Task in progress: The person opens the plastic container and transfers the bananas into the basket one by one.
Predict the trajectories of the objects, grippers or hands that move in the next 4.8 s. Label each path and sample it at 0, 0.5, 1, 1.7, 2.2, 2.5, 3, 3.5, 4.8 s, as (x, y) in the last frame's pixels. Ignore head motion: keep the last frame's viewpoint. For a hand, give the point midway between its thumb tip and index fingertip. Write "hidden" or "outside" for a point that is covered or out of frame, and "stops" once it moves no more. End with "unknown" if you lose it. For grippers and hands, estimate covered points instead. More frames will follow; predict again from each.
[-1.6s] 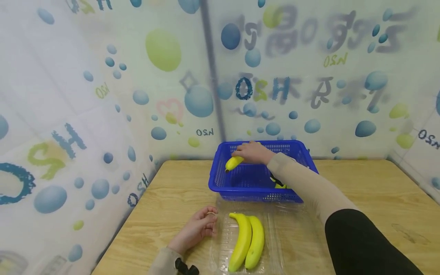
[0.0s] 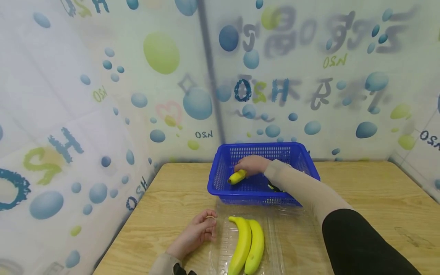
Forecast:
right hand: (237, 176) (237, 171) (240, 171) (242, 162) (254, 166) (262, 180) (269, 197) (271, 198) (251, 251)

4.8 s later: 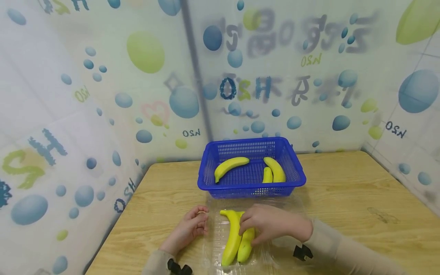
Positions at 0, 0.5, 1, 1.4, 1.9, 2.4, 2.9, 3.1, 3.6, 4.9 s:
yellow banana: (248, 235) (249, 235) (250, 236) (249, 236) (249, 235) (248, 234) (247, 233) (246, 233) (244, 231) (240, 222)
right hand: (242, 240) (244, 244) (245, 245) (246, 244) (245, 243) (244, 244) (240, 243) (238, 242) (236, 240) (232, 231)

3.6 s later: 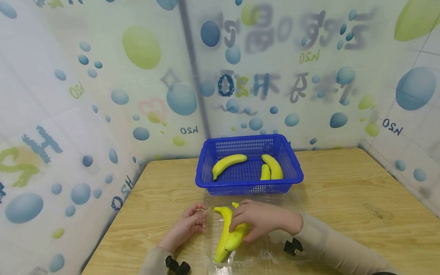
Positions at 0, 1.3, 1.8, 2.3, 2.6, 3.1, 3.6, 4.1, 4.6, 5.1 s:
yellow banana: (241, 228) (238, 219) (237, 216) (237, 213) (237, 210) (235, 201) (236, 196) (235, 190) (236, 183) (238, 180)
right hand: (234, 237) (230, 228) (230, 225) (229, 222) (228, 218) (226, 210) (226, 204) (225, 197) (226, 191) (226, 187)

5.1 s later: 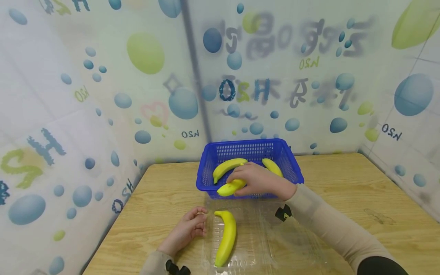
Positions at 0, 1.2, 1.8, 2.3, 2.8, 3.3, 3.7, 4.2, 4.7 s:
yellow banana: (239, 183) (240, 178) (241, 175) (242, 174) (243, 176) (243, 177) (243, 178) (245, 180) (246, 183)
right hand: (227, 190) (229, 184) (231, 180) (232, 179) (234, 179) (234, 181) (234, 182) (236, 183) (238, 185)

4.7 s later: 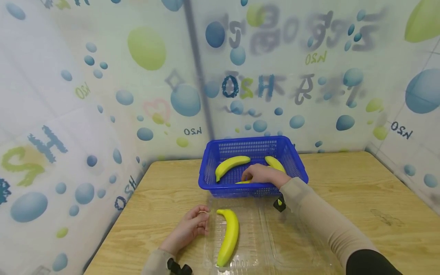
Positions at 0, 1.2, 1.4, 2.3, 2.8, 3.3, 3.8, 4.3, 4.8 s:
yellow banana: (249, 182) (259, 181) stops
right hand: (241, 184) (237, 172) (234, 176) (223, 235) (222, 244) (224, 247) stops

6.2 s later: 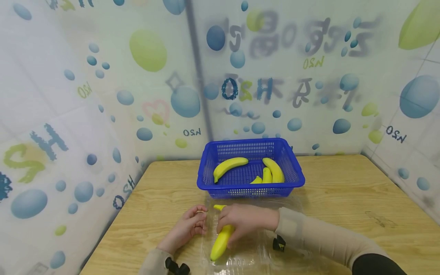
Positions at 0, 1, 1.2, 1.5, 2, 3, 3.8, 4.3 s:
yellow banana: (227, 231) (228, 228) (229, 228) (229, 228) (230, 227) (231, 217) (232, 206) (233, 198)
right hand: (221, 241) (222, 238) (222, 239) (223, 239) (223, 238) (223, 227) (223, 216) (224, 207)

